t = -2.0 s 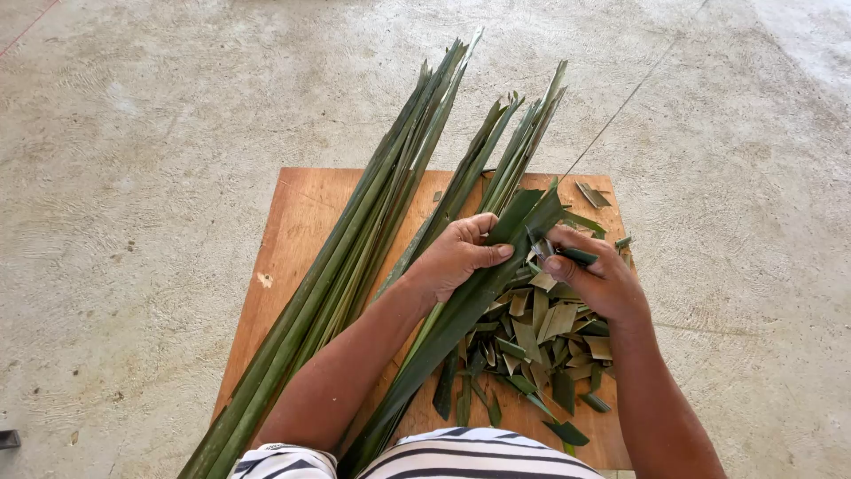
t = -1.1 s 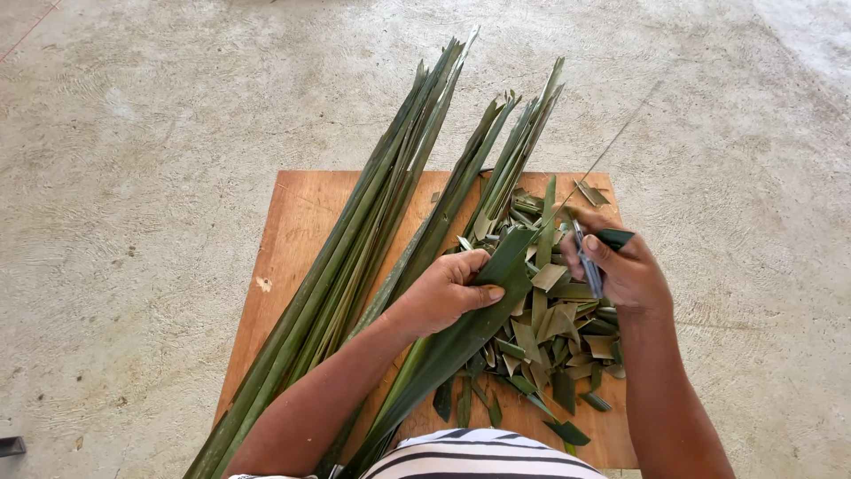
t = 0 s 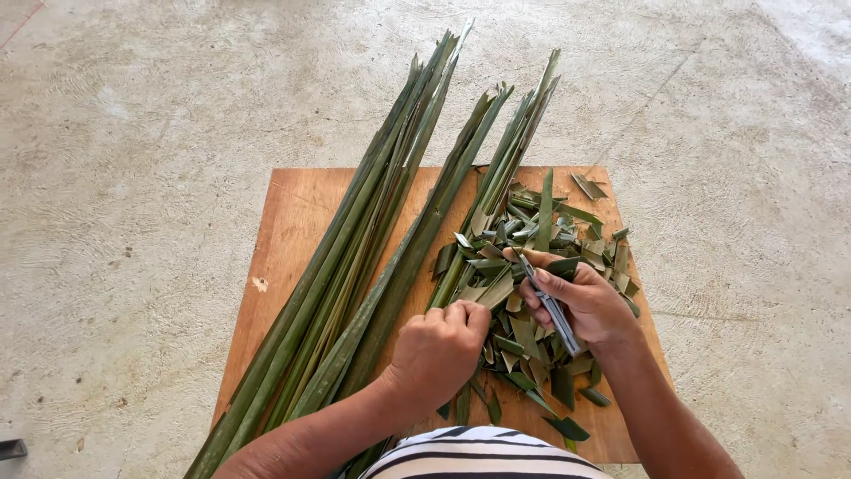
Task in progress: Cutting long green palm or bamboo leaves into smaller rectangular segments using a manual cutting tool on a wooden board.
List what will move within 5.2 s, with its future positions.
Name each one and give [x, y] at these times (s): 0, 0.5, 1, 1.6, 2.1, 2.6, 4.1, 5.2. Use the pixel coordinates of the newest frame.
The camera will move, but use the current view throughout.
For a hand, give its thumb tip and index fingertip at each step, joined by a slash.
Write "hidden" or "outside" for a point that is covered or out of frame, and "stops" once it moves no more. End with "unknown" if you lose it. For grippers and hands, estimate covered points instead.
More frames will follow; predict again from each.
long green palm leaf with exposed midrib: [428, 377] [408, 389] [432, 369] [416, 387] [415, 388] [405, 396] [411, 393] [446, 344]
gray utility knife: [549, 306] [673, 206] [568, 295] [720, 199] [580, 305] [624, 254] [615, 240] [561, 287]
left hand: [468, 325]/[465, 310] [445, 353]/[450, 342] [464, 333]/[473, 326] [440, 362]/[455, 354] [452, 352]/[442, 346] [446, 363]/[434, 356] [436, 375]/[448, 356] [470, 299]/[470, 301]
right hand: [546, 272]/[516, 255] [690, 167]/[647, 163] [567, 267]/[532, 245] [763, 153]/[725, 150] [573, 278]/[554, 253] [631, 224]/[593, 207] [622, 206]/[585, 189] [561, 263]/[529, 246]

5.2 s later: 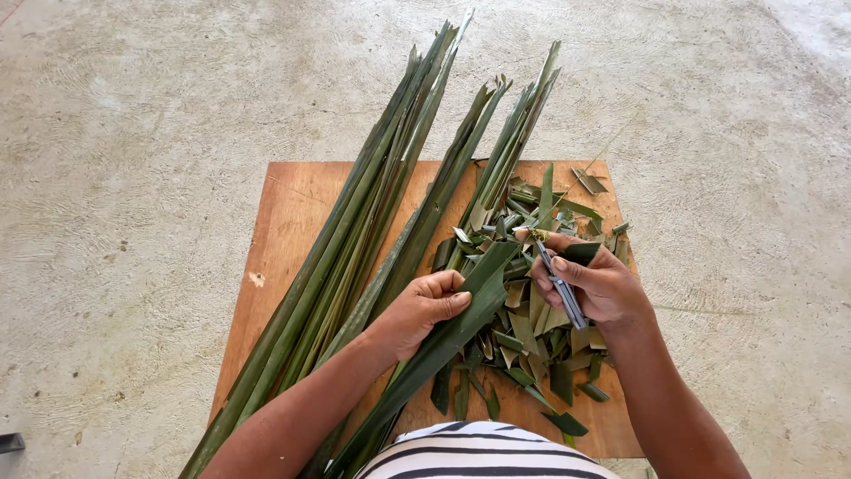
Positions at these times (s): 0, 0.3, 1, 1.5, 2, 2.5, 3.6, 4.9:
long green palm leaf with exposed midrib: [445, 341] [438, 349] [447, 339] [437, 324] [453, 322] [459, 332] stops
gray utility knife: [561, 283] [633, 231] [595, 258] [575, 289] [547, 293] [574, 285] [568, 271] [562, 270]
left hand: [469, 295]/[469, 297] [460, 307]/[457, 310] [472, 298]/[468, 300] [485, 257]/[481, 260] [497, 269]/[503, 253] [512, 275]/[516, 260] [514, 289]/[514, 280] [513, 290]/[518, 280]
right hand: [561, 259]/[529, 242] [648, 200]/[610, 177] [602, 234]/[566, 208] [581, 264]/[554, 252] [544, 263]/[530, 248] [558, 252]/[556, 240] [557, 251]/[562, 219] [557, 257]/[557, 227]

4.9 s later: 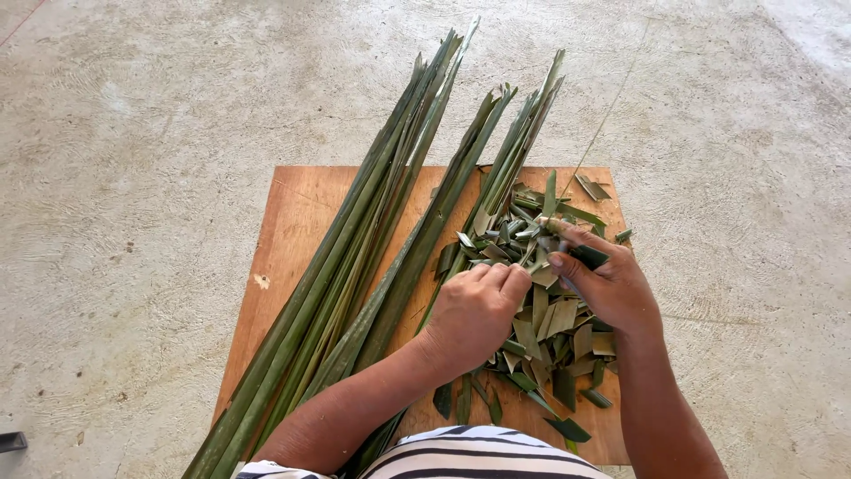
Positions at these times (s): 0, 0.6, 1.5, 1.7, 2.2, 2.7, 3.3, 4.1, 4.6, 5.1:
long green palm leaf with exposed midrib: [461, 335] [461, 320] [473, 310] [473, 316] [478, 322] [463, 320] [462, 317] [462, 319] [458, 321] [465, 305]
gray utility knife: [561, 271] [593, 292] [563, 279] [564, 264] [606, 225] [548, 294] [549, 297] [557, 269] [614, 239] [558, 291]
left hand: [512, 291]/[517, 281] [506, 265]/[502, 254] [505, 273]/[500, 263] [511, 276]/[502, 267] [512, 284]/[503, 277] [506, 270]/[505, 238] [498, 265]/[501, 234] [502, 272]/[510, 240] [508, 264]/[506, 266] [512, 250]/[508, 244]
right hand: [557, 259]/[557, 229] [591, 272]/[558, 240] [553, 268]/[543, 248] [554, 263]/[548, 237] [595, 221]/[593, 201] [542, 261]/[526, 221] [540, 273]/[537, 220] [541, 260]/[547, 216] [598, 214]/[603, 186] [563, 269]/[542, 246]

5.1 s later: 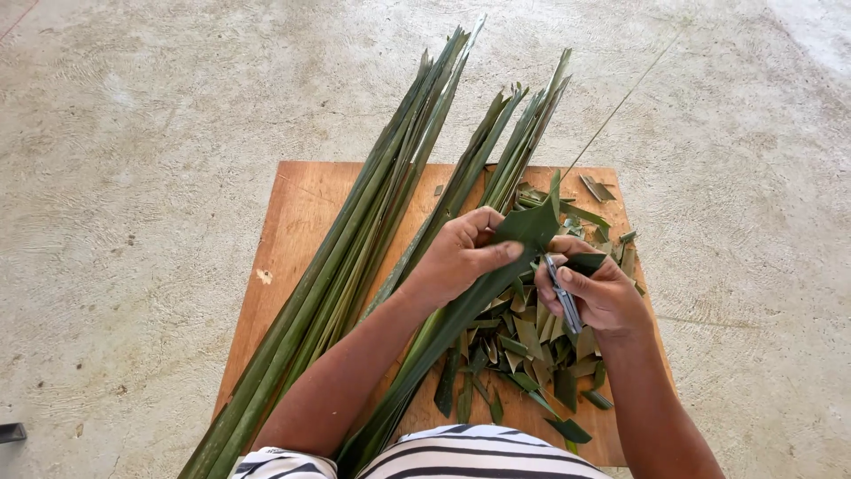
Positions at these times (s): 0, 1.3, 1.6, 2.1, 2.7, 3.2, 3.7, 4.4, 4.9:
long green palm leaf with exposed midrib: [468, 303] [480, 311] [460, 313] [466, 305] [464, 304] [458, 316] [470, 316] [435, 348] [439, 362]
gray utility knife: [562, 293] [590, 238] [598, 250] [548, 284] [555, 264] [604, 244] [580, 266] [568, 298] [636, 225]
left hand: [518, 249]/[513, 244] [516, 271]/[509, 260] [504, 256]/[496, 244] [511, 257]/[511, 246] [516, 252]/[514, 245] [509, 247]/[505, 247] [518, 262]/[505, 260] [486, 295]/[479, 294] [480, 313]/[478, 303]
right hand: [568, 270]/[547, 247] [576, 234]/[578, 200] [590, 226]/[586, 199] [545, 246]/[529, 236] [543, 251]/[556, 211] [596, 218]/[584, 188] [581, 240]/[544, 221] [562, 275]/[527, 247] [652, 184]/[616, 169]

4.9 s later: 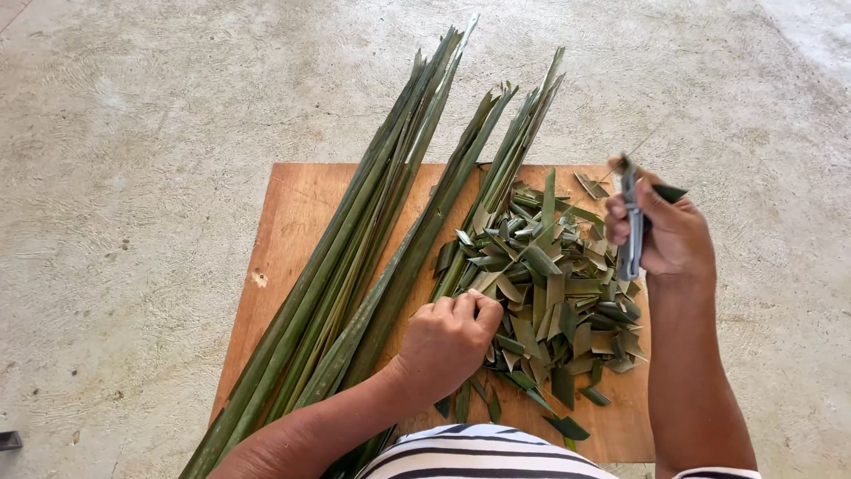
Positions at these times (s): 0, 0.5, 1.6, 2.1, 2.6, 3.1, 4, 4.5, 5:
long green palm leaf with exposed midrib: [436, 362] [445, 361] [444, 352] [448, 354] [440, 372] [467, 302] [471, 312] [471, 318] [463, 310]
gray utility knife: [632, 224] [576, 285] [598, 259] [571, 293] [690, 204] [560, 293] [560, 261] [605, 224] [543, 283]
left hand: [477, 313]/[475, 303] [488, 306]/[487, 294] [486, 290]/[484, 293] [496, 292]/[487, 296] [486, 315]/[480, 319] [518, 231]/[511, 231] [517, 266]/[507, 257] [514, 271]/[506, 260] [503, 261]/[503, 242]
right hand: [647, 183]/[611, 168] [565, 250]/[540, 236] [597, 228]/[569, 225] [564, 264]/[535, 248] [718, 162]/[679, 148] [561, 267]/[541, 247] [555, 246]/[553, 228] [602, 214]/[604, 191] [538, 252]/[525, 243]

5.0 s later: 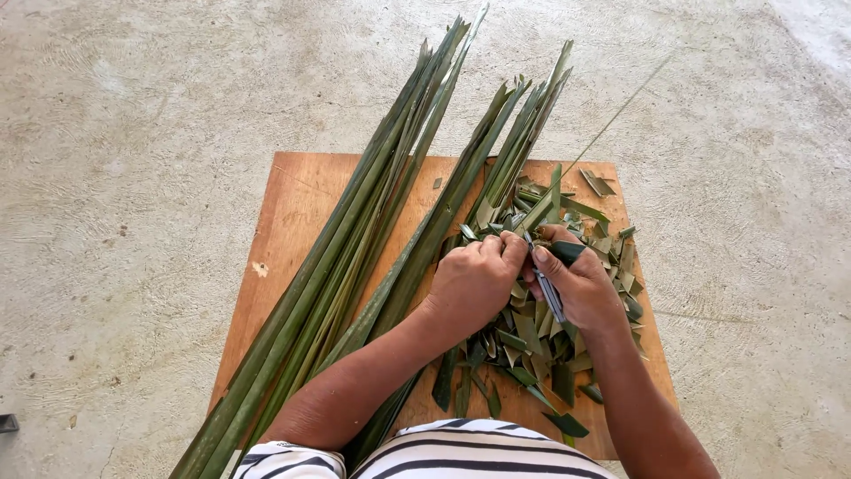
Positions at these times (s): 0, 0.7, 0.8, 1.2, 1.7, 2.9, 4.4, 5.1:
long green palm leaf with exposed midrib: [465, 306] [464, 308] [466, 312] [471, 310] [466, 321] [470, 340] [459, 332] [482, 290]
gray utility knife: [547, 281] [575, 237] [600, 214] [579, 269] [607, 267] [681, 220] [693, 198] [571, 271]
left hand: [507, 258]/[507, 238] [518, 260]/[514, 253] [521, 270]/[516, 262] [520, 256]/[510, 259] [517, 268]/[510, 258] [521, 281]/[524, 282] [493, 258]/[495, 277] [512, 251]/[504, 239]
right hand: [542, 249]/[529, 241] [555, 227]/[561, 195] [586, 205]/[593, 184] [584, 244]/[556, 219] [606, 238]/[573, 220] [710, 185]/[671, 165] [740, 149]/[701, 136] [574, 246]/[556, 225]

